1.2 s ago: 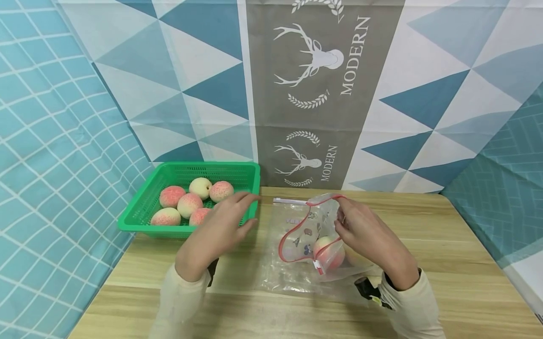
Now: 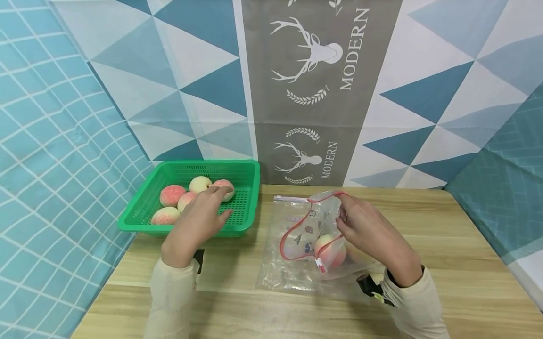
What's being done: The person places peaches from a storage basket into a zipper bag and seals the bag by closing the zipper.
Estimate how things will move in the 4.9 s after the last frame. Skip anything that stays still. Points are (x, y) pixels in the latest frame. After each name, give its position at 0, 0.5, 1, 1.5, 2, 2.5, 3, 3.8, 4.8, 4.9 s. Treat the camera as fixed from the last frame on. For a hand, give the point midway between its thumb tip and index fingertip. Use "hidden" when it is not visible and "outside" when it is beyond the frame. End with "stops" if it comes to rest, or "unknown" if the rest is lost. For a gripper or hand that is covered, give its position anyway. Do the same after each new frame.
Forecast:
pink and cream peach: hidden hidden hidden hidden hidden (221, 213) (222, 206) (221, 198) stops
left hand: (226, 204) (223, 205) (215, 211) (208, 210) (209, 214) (214, 212) (221, 200) (219, 192) stops

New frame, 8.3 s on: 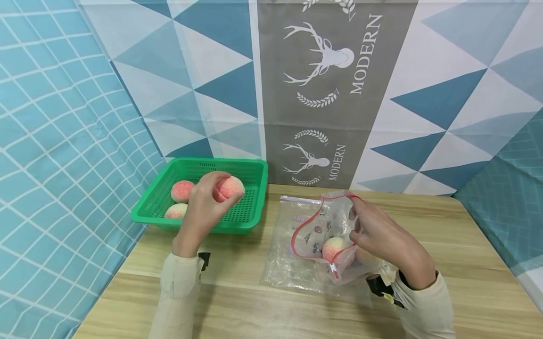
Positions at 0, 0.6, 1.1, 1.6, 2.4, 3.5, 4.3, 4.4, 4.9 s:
pink and cream peach: (231, 190) (234, 190) (239, 193) (249, 200) (265, 210) (295, 231) (308, 240) (308, 240) (308, 244)
left hand: (231, 187) (236, 188) (241, 190) (252, 199) (270, 213) (301, 231) (308, 245) (309, 245) (311, 251)
right hand: (346, 218) (345, 218) (345, 218) (336, 219) (334, 217) (332, 215) (336, 213) stops

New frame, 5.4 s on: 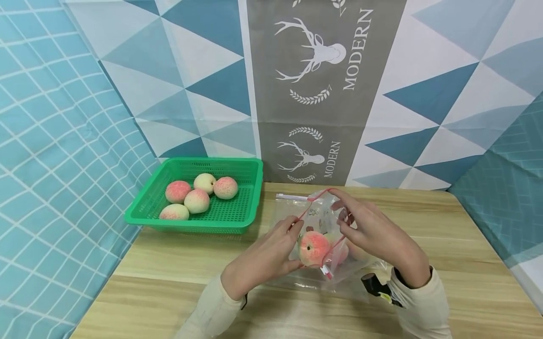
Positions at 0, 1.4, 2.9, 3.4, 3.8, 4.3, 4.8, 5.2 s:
clear zipper bag with red seal: (326, 233) (315, 224) (313, 227) stops
pink and cream peach: (314, 249) (316, 263) stops
left hand: (300, 244) (293, 219) (285, 224) (264, 218) (239, 207) (214, 198) (179, 197) (173, 203)

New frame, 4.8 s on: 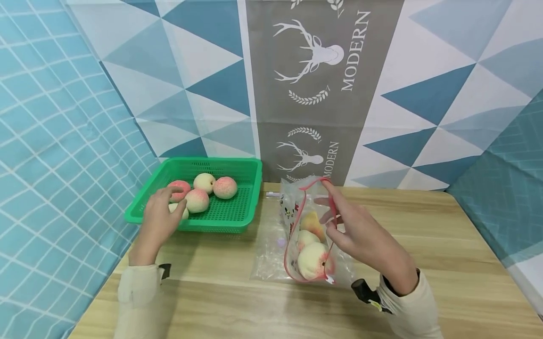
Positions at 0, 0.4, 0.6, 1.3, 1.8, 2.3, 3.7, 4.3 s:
pale cream peach with pink blush: (177, 211) (177, 211) (177, 211) (176, 211) (178, 204) (176, 199) (173, 191) (174, 187)
left hand: (178, 196) (173, 202) (169, 205) (172, 213) (173, 202) (172, 196) (169, 188) (172, 185)

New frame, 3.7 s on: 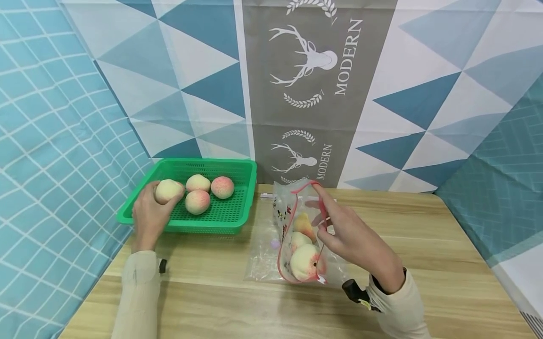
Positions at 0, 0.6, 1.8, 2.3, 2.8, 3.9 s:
clear zipper bag with red seal: (300, 230) (297, 230) (293, 233) (292, 233) (291, 234) (288, 236)
pale cream peach with pink blush: (169, 192) (172, 188) (189, 182) (194, 184) (202, 189) (230, 215)
left hand: (164, 188) (166, 186) (187, 182) (192, 185) (201, 191) (232, 220)
right hand: (312, 206) (308, 205) (304, 210) (302, 212) (300, 212) (298, 214)

